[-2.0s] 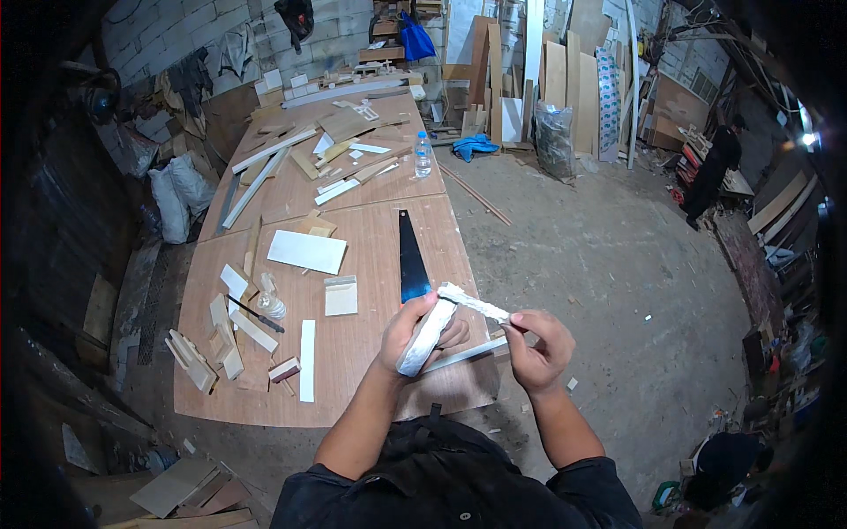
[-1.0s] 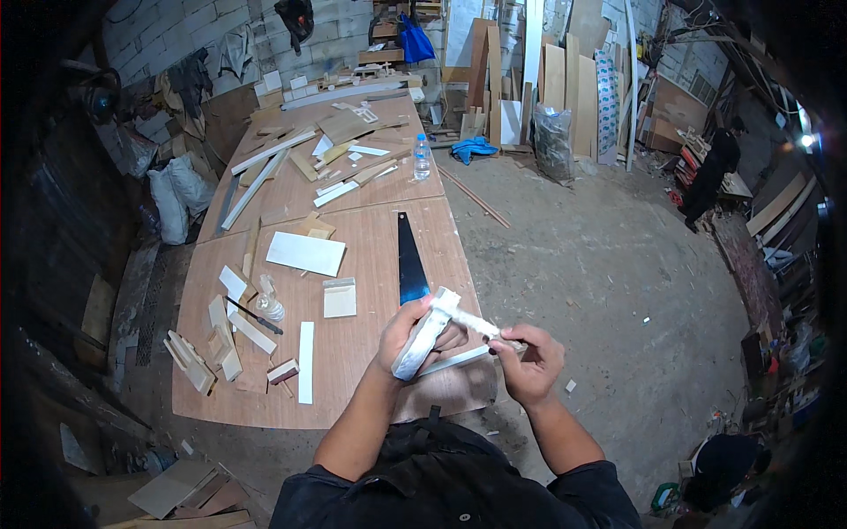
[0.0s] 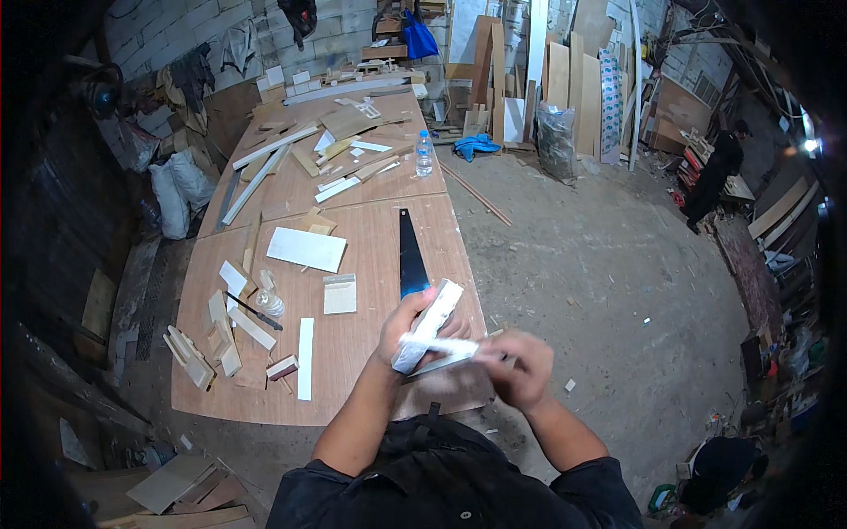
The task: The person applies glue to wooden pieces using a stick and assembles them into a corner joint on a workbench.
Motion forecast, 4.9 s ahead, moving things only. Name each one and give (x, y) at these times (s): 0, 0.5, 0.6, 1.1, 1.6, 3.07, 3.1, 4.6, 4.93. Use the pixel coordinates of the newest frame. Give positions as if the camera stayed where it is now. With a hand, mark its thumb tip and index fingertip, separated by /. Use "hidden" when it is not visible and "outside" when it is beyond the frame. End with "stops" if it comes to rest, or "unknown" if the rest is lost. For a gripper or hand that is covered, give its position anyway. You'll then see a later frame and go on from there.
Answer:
glue-coated spreading stick: (450, 346) (476, 313) (450, 349) (413, 369) (366, 308) (269, 298) stops
small rectangular wooden piece: (427, 327) (420, 324) (417, 320) (388, 334) (324, 331) (243, 333) (242, 330) (330, 312) (333, 307)
left hand: (427, 286)/(439, 328) (417, 280)/(424, 323) (413, 282)/(427, 318) (382, 294)/(397, 332) (324, 293)/(334, 318) (231, 322)/(246, 324) (230, 320)/(245, 321) (313, 310)/(314, 313) (323, 303)/(323, 302)
right hand: (486, 351)/(491, 345) (485, 339)/(495, 331) (477, 356)/(482, 348) (443, 367)/(445, 357) (390, 322)/(391, 309) (274, 298)/(271, 285) (270, 293)/(267, 280) (326, 325)/(337, 318) (331, 319)/(339, 314)

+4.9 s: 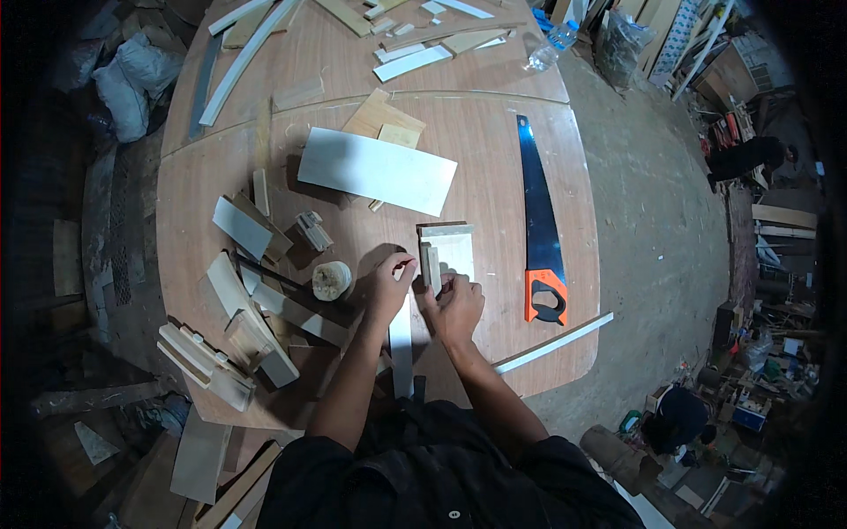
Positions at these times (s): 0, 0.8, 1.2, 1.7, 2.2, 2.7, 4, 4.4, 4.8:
small rectangular wooden piece: (431, 270) (430, 268) (415, 309) (377, 325) (303, 363) (309, 372) (329, 377) (332, 366) (312, 361)
left hand: (413, 262)/(409, 257) (419, 258)/(416, 253) (393, 319)/(381, 310) (389, 339)/(364, 334) (312, 370)/(291, 358) (316, 375)/(294, 367) (341, 383)/(321, 356) (333, 377)/(313, 353) (314, 369)/(296, 352)
right hand: (430, 290)/(444, 282) (426, 288)/(442, 279) (415, 326)/(429, 312) (389, 352)/(397, 345) (343, 316)/(340, 302) (314, 374)/(301, 356) (319, 378)/(318, 365) (329, 315)/(318, 303) (342, 273)/(338, 253)

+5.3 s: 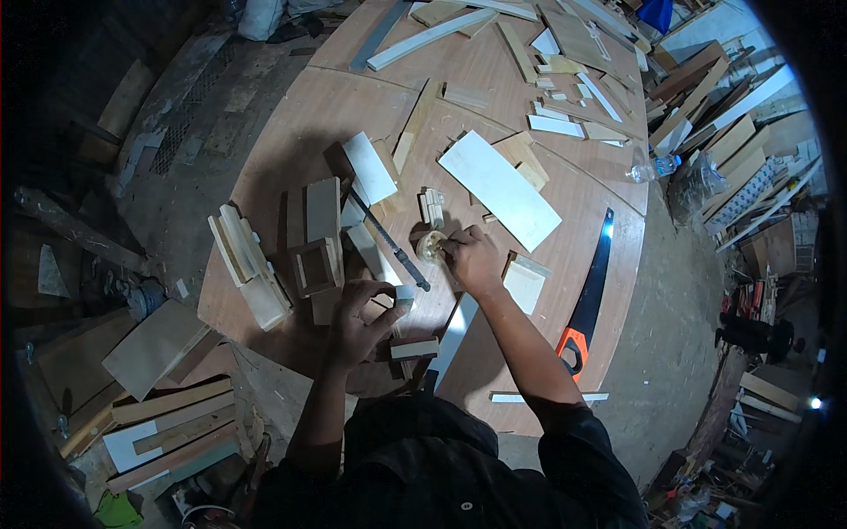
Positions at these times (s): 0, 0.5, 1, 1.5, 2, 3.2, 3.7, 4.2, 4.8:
glue-coated spreading stick: (438, 243) (469, 252) (544, 402) (558, 466) (573, 495) (572, 484) (582, 470) (566, 488) (551, 499)
small rectangular wooden piece: (404, 302) (407, 300) (490, 375) (504, 424) (524, 445) (526, 439) (529, 448) stops
left hand: (401, 312)/(391, 290) (403, 312)/(394, 290) (463, 397)/(462, 378) (479, 435)/(484, 423) (496, 452)/(508, 450) (497, 448)/(508, 442) (505, 454)/(517, 450) (500, 459)/(507, 450) (498, 461)/(509, 449)
right hand: (445, 252)/(445, 244) (498, 246)/(498, 241) (579, 397)/(585, 384) (584, 457)/(592, 448) (601, 477)/(600, 469) (599, 470)/(601, 477) (603, 461)/(606, 468) (591, 471)/(594, 478) (587, 477)/(588, 484)

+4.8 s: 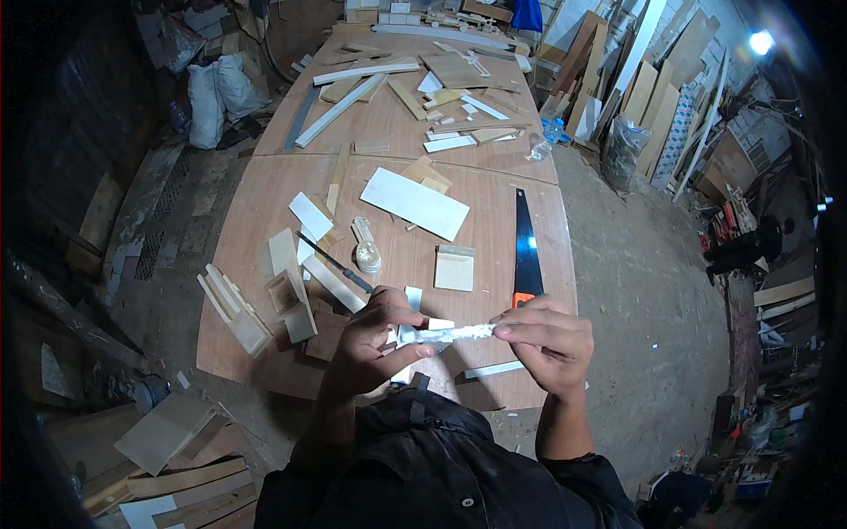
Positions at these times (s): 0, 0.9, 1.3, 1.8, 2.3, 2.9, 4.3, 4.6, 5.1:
glue-coated spreading stick: (453, 333) (450, 301) (445, 303) (428, 295) (393, 242) (368, 252) stops
small rectangular wooden piece: (439, 332) (434, 322) (430, 319) (421, 311) (329, 288) (322, 283) (441, 279) stops
left hand: (426, 353)/(418, 324) (420, 343)/(410, 314) (416, 338)/(406, 312) (408, 330)/(398, 300) (327, 289)/(318, 280) (320, 281)/(309, 279) (421, 271)/(420, 271) (425, 270)/(423, 269) (433, 269)/(430, 266)
right hand: (508, 332)/(500, 325) (499, 319)/(489, 308) (495, 312)/(484, 304) (483, 300)/(469, 292) (422, 253)/(425, 245) (381, 256)/(378, 252) (437, 290)/(450, 287) stops

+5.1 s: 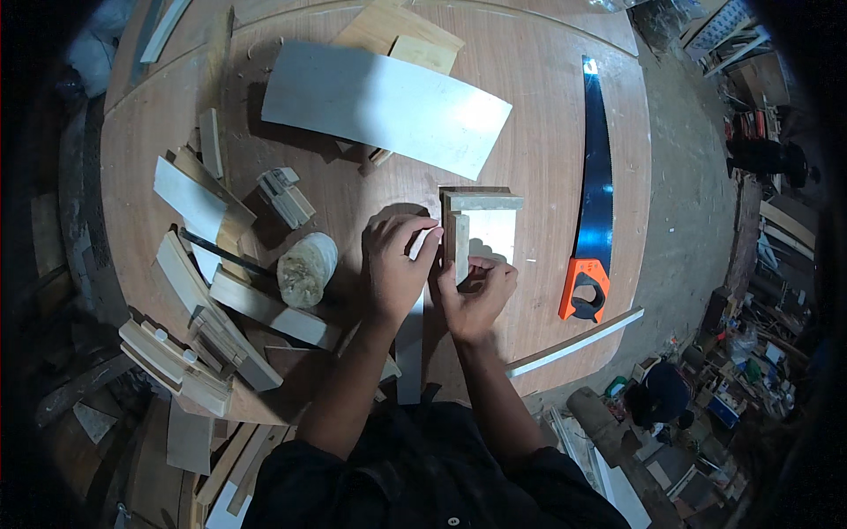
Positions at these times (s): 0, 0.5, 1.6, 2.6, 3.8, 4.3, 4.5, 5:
left hand: (437, 233)/(431, 226) (441, 232)/(436, 225) (434, 230)/(430, 224) (433, 230)/(428, 224) (439, 279)/(438, 269) (441, 278)/(439, 270) (441, 276)/(438, 268) (442, 253)/(442, 235)
right hand: (450, 269)/(473, 261) (447, 269)/(472, 262) (446, 266)/(470, 260) (447, 266)/(470, 260) (468, 292)/(474, 271) (468, 289)/(472, 277) (464, 293)/(472, 269) (457, 298)/(472, 238)

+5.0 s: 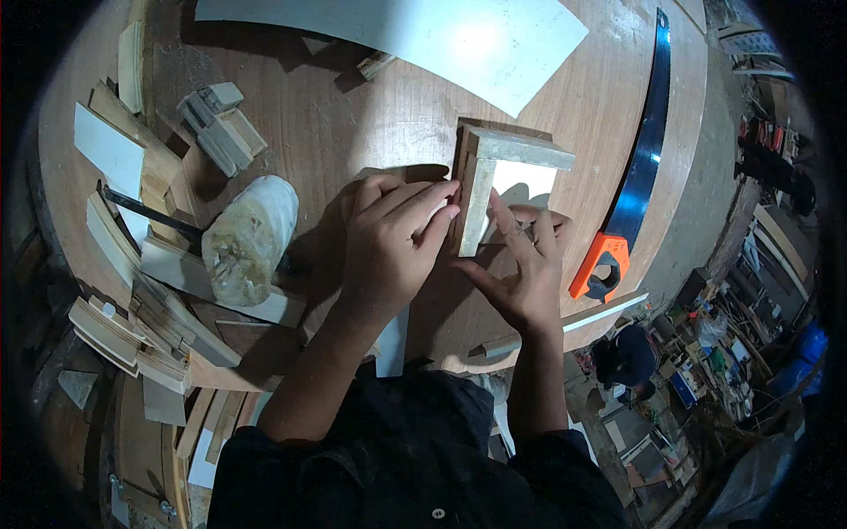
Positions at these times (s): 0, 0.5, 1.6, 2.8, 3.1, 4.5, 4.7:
left hand: (449, 210)/(451, 185) (456, 198)/(457, 167) (455, 194)/(458, 163) (448, 216)/(451, 190) (452, 217)/(454, 190) (463, 138)/(474, 117) (447, 139)/(467, 118)
right hand: (460, 266)/(492, 193) (460, 265)/(488, 187) (463, 263)/(489, 187) (480, 256)/(489, 196) (476, 257)/(488, 196) (465, 255)/(488, 186) (465, 253)/(485, 187)

